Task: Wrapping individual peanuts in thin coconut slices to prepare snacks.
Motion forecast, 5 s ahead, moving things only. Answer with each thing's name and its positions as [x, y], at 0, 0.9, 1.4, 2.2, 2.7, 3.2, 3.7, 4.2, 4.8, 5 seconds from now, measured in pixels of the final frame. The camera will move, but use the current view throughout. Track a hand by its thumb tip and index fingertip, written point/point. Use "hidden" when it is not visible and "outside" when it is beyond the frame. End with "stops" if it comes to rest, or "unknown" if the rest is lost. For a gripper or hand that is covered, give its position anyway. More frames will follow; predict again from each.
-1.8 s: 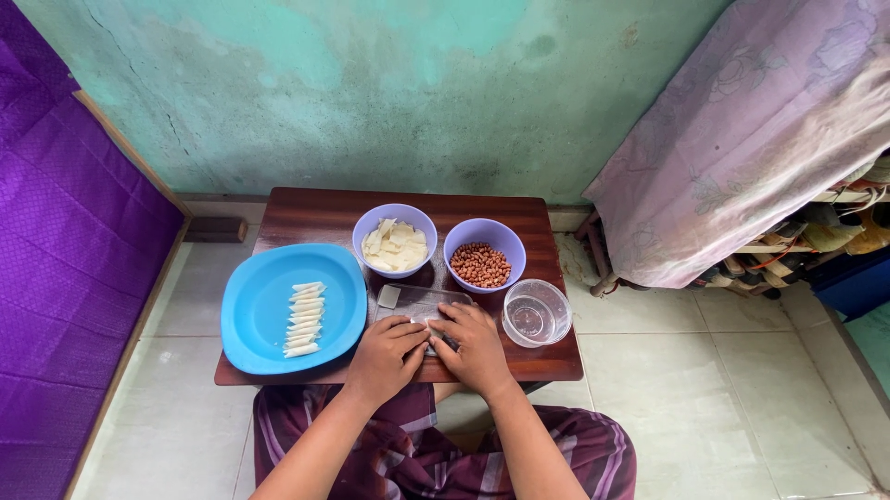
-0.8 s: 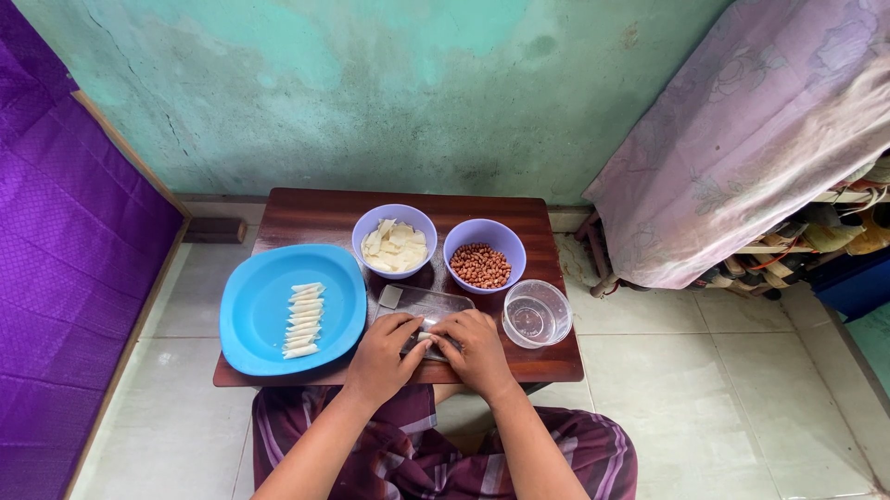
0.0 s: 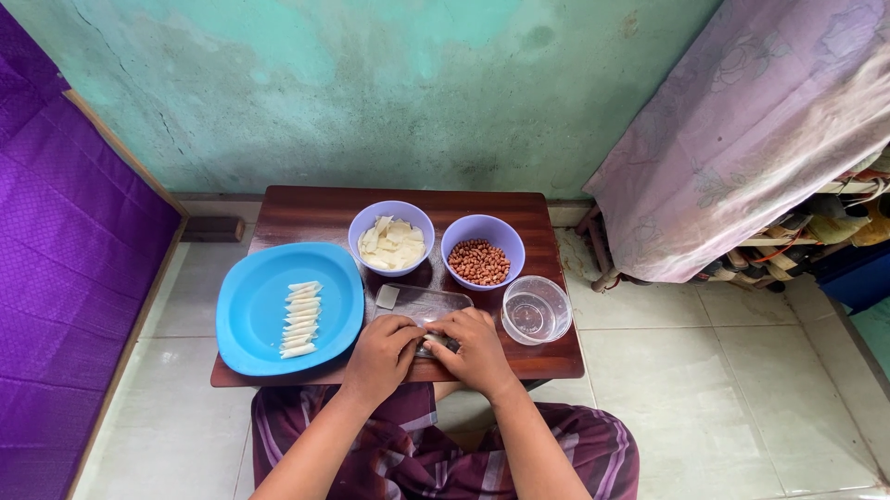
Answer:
left hand: [414, 339]/[423, 339] [415, 341]/[422, 341] [414, 341]/[421, 339] [408, 340]/[423, 335] [409, 338]/[423, 340] [420, 336]/[422, 332] [417, 334]/[419, 328] [420, 332]/[423, 325] [436, 341]/[425, 323] [464, 290]/[464, 260]
right hand: [427, 347]/[425, 330] [432, 345]/[437, 334] [437, 341]/[430, 327] [443, 339]/[431, 335] [431, 336]/[434, 330] [433, 333]/[435, 326] [437, 329]/[434, 320] [434, 327]/[437, 316] [477, 302]/[498, 257] [489, 297]/[487, 251]

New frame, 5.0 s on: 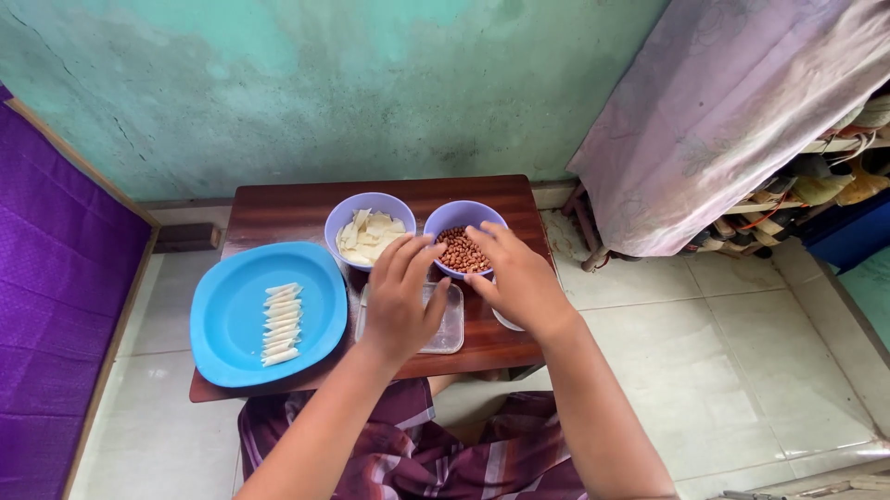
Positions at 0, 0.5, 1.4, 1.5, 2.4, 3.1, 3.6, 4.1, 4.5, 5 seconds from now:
left hand: [448, 277]/[444, 245] [449, 255]/[450, 231] [450, 250]/[449, 242] [450, 249]/[450, 243] [457, 240]/[458, 238] [445, 245]/[450, 232] [445, 245]/[453, 237] [445, 245]/[456, 228] stops
right hand: [476, 282]/[470, 235] [474, 260]/[467, 242] [475, 249]/[473, 247] [473, 248]/[471, 247] [477, 244]/[474, 246] [474, 249]/[472, 250] [474, 255]/[475, 255] [464, 255]/[470, 252] stops

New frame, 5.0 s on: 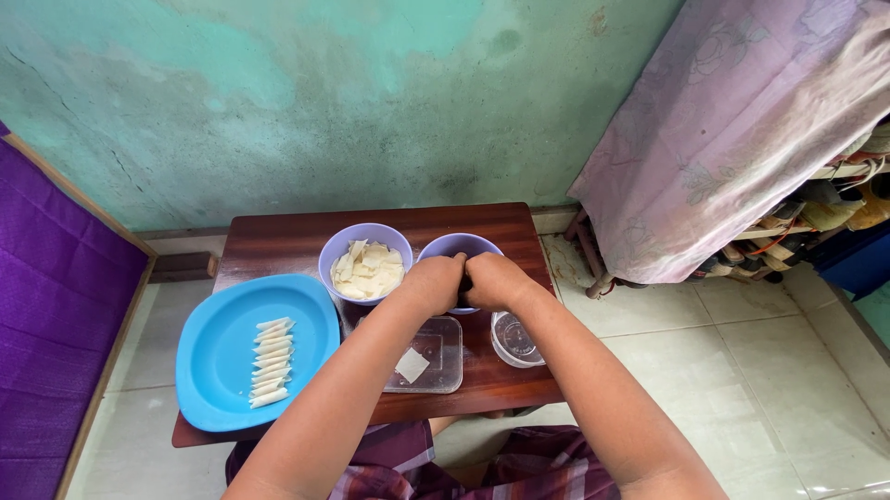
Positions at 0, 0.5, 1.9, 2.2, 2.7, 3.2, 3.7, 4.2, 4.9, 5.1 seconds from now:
pinch of red-brown peanuts: hidden hidden hidden hidden [446, 297] [423, 390] [418, 395] hidden hidden hidden
left hand: [446, 288]/[455, 267] [447, 287]/[454, 268] [449, 286]/[457, 261] [453, 282]/[460, 264] [427, 310]/[459, 278] [418, 397]/[415, 362] [420, 404]/[422, 383] [417, 387]/[414, 366] stops
right hand: [468, 294]/[471, 291] [465, 294]/[470, 292] [472, 291]/[472, 289] [461, 285]/[468, 288] [452, 318]/[445, 307] [428, 411]/[425, 394] [423, 408]/[426, 398] [420, 376]/[419, 375] stops

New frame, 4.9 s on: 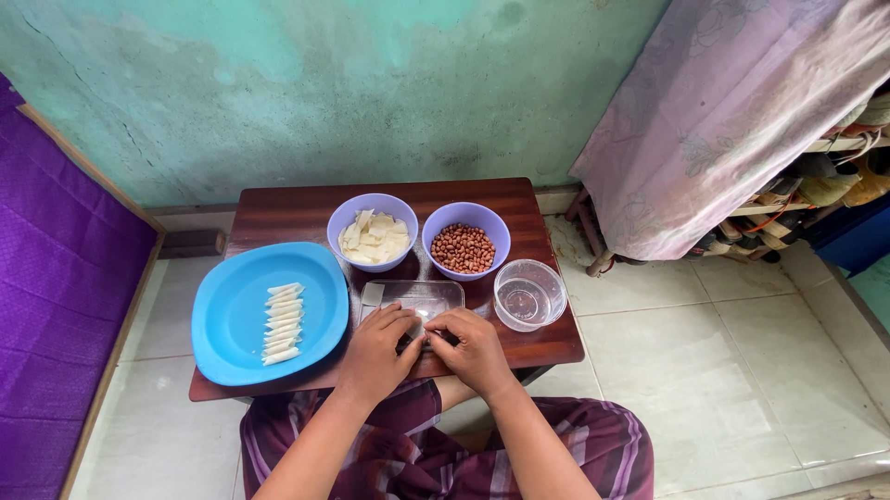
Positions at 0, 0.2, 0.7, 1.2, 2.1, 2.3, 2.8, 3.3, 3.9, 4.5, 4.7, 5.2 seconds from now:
right hand: [428, 333]/[425, 331] [430, 334]/[428, 333] [430, 334]/[423, 328] [432, 327]/[425, 323] [431, 331]/[425, 326] [430, 331]/[426, 324] [428, 333]/[423, 326] [428, 334]/[425, 326] [428, 337]/[425, 330] [421, 331]/[416, 327] [414, 325]/[408, 319] [427, 322]/[419, 318]

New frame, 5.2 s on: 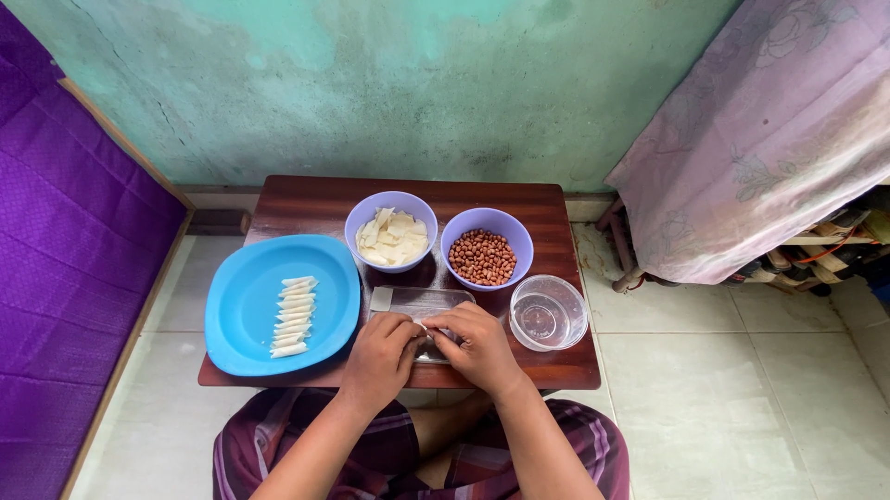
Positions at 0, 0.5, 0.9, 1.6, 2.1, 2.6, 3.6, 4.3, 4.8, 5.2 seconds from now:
left hand: [419, 338]/[420, 336] [417, 334]/[421, 332] [412, 331]/[419, 328] [414, 319]/[406, 298] [424, 329]/[421, 302] [427, 333]/[424, 307] [419, 334]/[428, 308] [418, 329]/[422, 306] [427, 338]/[426, 312] [425, 338]/[421, 313]

